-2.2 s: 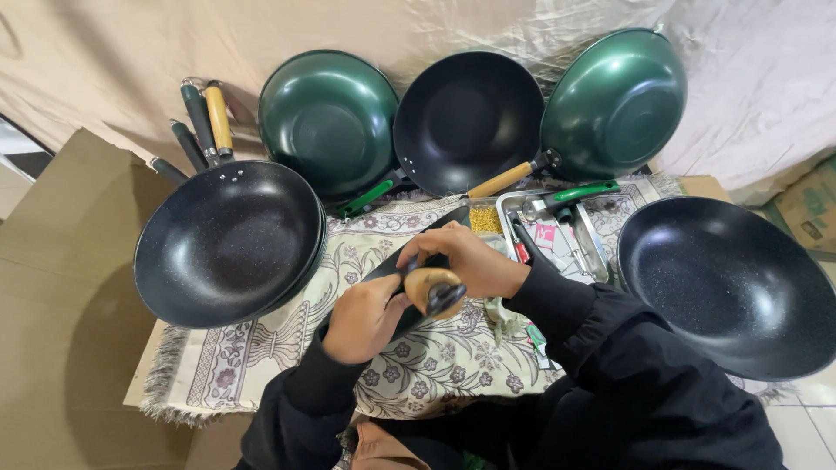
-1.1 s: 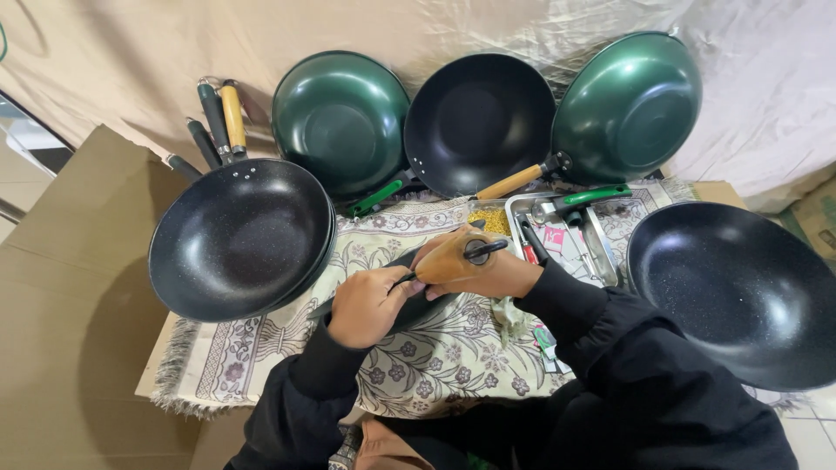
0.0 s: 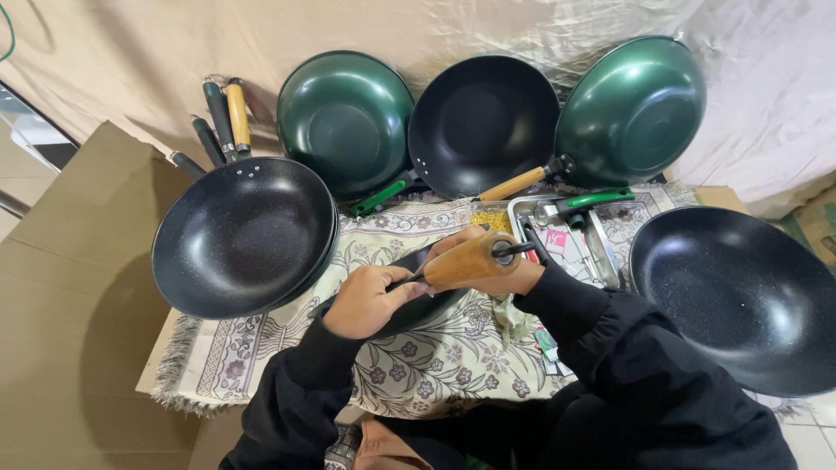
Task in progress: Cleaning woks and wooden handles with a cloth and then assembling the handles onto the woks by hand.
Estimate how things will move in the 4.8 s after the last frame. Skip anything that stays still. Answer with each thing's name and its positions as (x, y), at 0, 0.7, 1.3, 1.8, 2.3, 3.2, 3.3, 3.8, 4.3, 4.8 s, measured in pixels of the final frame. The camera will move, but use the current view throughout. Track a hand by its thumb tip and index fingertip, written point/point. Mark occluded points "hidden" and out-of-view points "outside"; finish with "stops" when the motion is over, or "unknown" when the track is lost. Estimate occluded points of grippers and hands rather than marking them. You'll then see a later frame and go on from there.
wooden wok handle with metal loop: (468, 260) (469, 264) (467, 268) (461, 272) (458, 284) (445, 288) (446, 287) (446, 287) (443, 286) (433, 277)
left hand: (426, 279)/(425, 288) (419, 301)/(424, 292) (422, 302)/(426, 292) (422, 301)/(424, 293) (422, 296)/(426, 298) (408, 306)/(413, 303) (410, 303)/(413, 301) (410, 306)/(415, 300) (410, 306)/(418, 299) (410, 297)/(415, 293)
right hand: (427, 294)/(416, 277) (431, 275)/(419, 272) (427, 291)/(425, 279) (430, 284)/(424, 274) (439, 275)/(427, 268) (432, 288)/(419, 276) (431, 286)/(422, 277) (431, 291)/(423, 279) (430, 285)/(425, 270) (440, 243)/(439, 220)

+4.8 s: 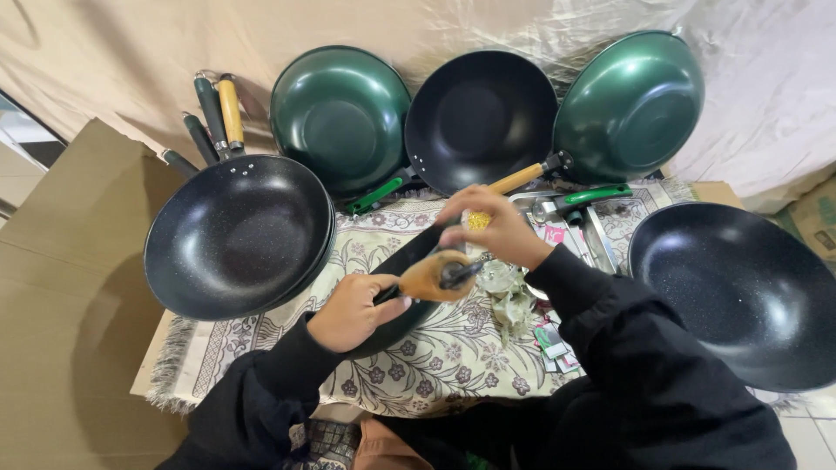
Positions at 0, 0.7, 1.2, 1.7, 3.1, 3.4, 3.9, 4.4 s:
green wok with black interior: (400, 285) (404, 259) (401, 258) (400, 251) (401, 249) stops
wooden wok handle with metal loop: (434, 277) (413, 246) (403, 245) (425, 257) (427, 270) (424, 266) (443, 280) (444, 268)
left hand: (411, 298)/(416, 293) (400, 277)/(395, 290) (398, 271)/(389, 289) (403, 276)/(405, 273) (403, 282)/(408, 272) (399, 282)/(406, 273) (414, 281)/(419, 270) (417, 282)/(420, 271)
right hand: (440, 242)/(439, 220) (507, 245)/(498, 235) (474, 252)/(472, 248) (466, 263)/(468, 263) (458, 263)/(464, 267) (463, 264)/(466, 268) (460, 262)/(464, 262) (431, 279)/(433, 258)

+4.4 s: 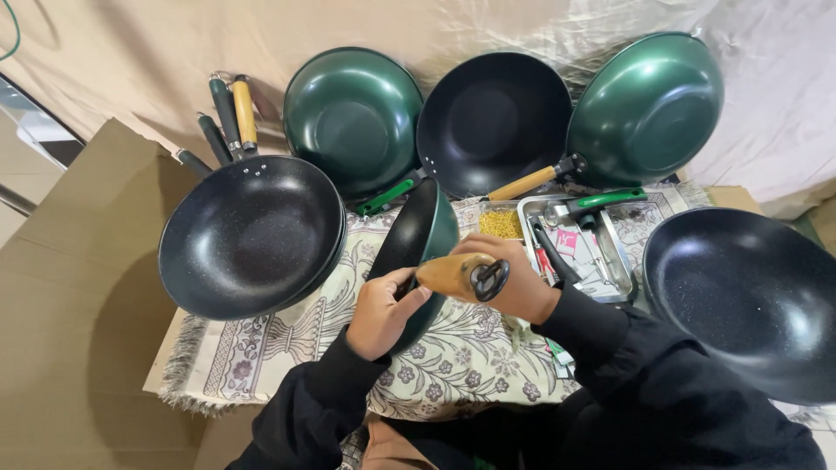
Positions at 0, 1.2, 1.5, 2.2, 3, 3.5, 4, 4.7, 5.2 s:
right hand: (443, 287)/(444, 265) (444, 285)/(450, 286) (441, 279)/(462, 277) (443, 281)/(451, 284) (438, 295)/(444, 281) (438, 292)/(445, 279) (444, 284)/(444, 284) (440, 284)/(433, 283) (441, 286)/(441, 278)

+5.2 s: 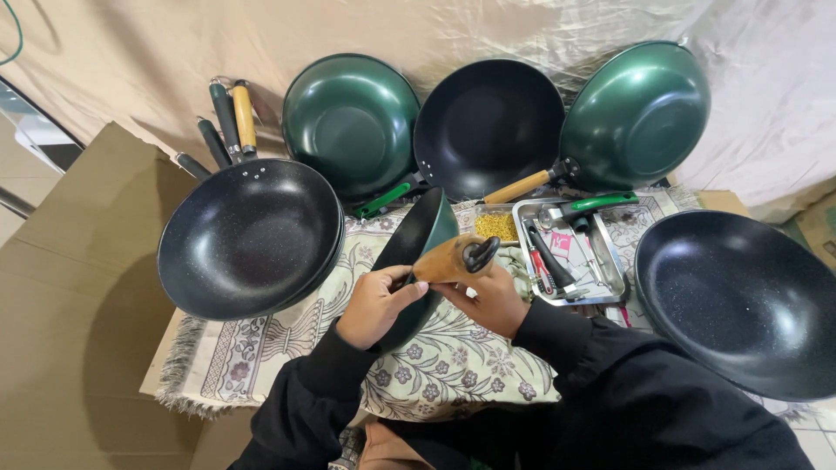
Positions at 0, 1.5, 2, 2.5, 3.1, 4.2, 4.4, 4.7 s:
green wok with black interior: (414, 258) (416, 262) (417, 262) (410, 270) (399, 278) stops
wooden wok handle with metal loop: (449, 260) (461, 270) (466, 270) (473, 289) (471, 294) (456, 299) (459, 298) (470, 288)
left hand: (426, 283)/(429, 273) (428, 290)/(426, 261) (428, 290)/(426, 256) (432, 304)/(423, 256) (414, 306)/(416, 299) (414, 296)/(407, 307) stops
right hand: (436, 282)/(437, 274) (443, 287)/(444, 282) (434, 289)/(443, 295) (432, 288)/(427, 261) (430, 289)/(444, 269) stops

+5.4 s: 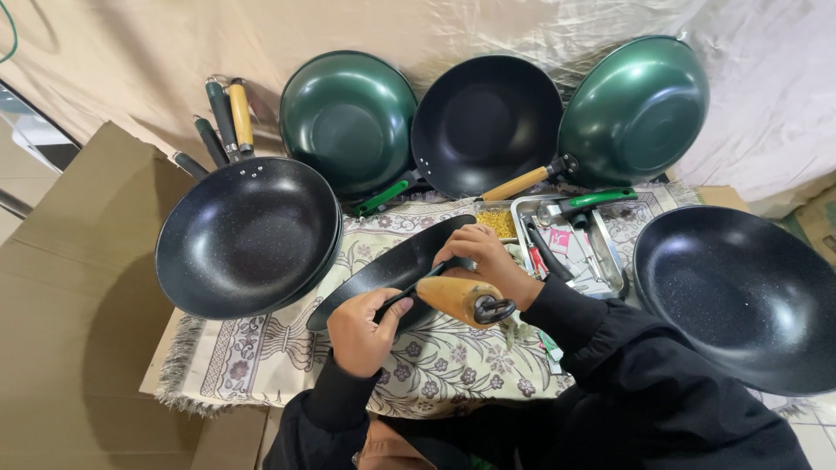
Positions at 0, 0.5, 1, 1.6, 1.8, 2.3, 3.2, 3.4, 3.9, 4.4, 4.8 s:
green wok with black interior: (393, 277) (391, 277) (391, 276) (396, 269) (400, 261) (399, 258) stops
wooden wok handle with metal loop: (457, 298) (454, 302) (459, 299) (444, 290) (426, 282) (420, 286) (426, 292) stops
left hand: (408, 294)/(405, 304) (397, 293)/(400, 298) (411, 298)/(405, 299) (402, 288)/(400, 299) (393, 288)/(391, 296) (392, 290)/(386, 297) (396, 293)/(385, 289) stops
right hand: (437, 278)/(436, 265) (435, 287)/(435, 270) (437, 287)/(436, 268) (461, 228)/(463, 217) (478, 247)/(478, 243) (481, 271)/(482, 273) (482, 263)/(484, 269) (481, 282)/(483, 278) (475, 263)/(478, 270) (475, 275)/(465, 281) (467, 289)/(470, 293)

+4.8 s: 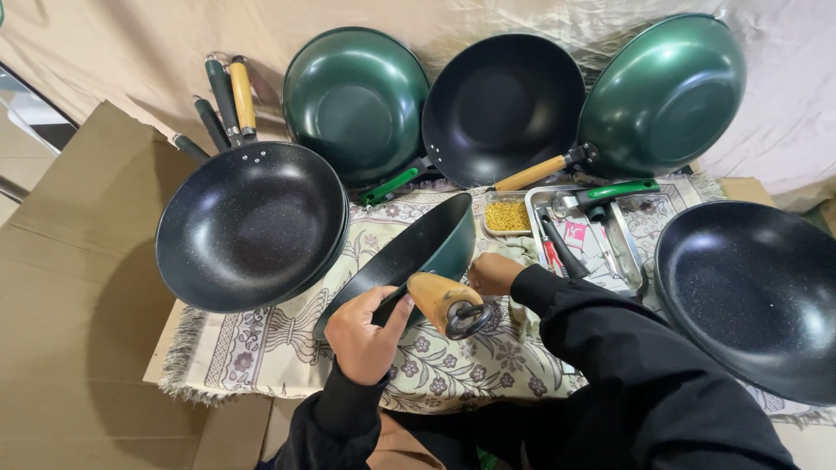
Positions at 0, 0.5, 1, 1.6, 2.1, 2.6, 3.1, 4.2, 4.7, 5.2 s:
green wok with black interior: (408, 261) (407, 261) (405, 270) (395, 284) (395, 284) (394, 284) (394, 287) (414, 264) (424, 255) (422, 253)
wooden wok handle with metal loop: (443, 302) (435, 290) (443, 295) (462, 311) (468, 316) (464, 312) (457, 315) (462, 282) (450, 283) (454, 301)
left hand: (410, 299)/(399, 292) (403, 293)/(398, 301) (409, 299)/(405, 307) (417, 304)/(411, 310) (420, 304)/(415, 313) (418, 302)/(412, 310) (415, 302)/(412, 312) (435, 288)/(435, 271) (425, 291)/(433, 271) (423, 297)/(430, 271)
right hand: (479, 284)/(482, 288) (486, 236)/(488, 226) (456, 215)/(455, 201) (428, 277)/(417, 269) (431, 281)/(424, 286) (435, 278)/(410, 280) (427, 275)/(394, 281) (442, 258)/(414, 235) (443, 222)/(446, 190) (491, 263)/(491, 254)

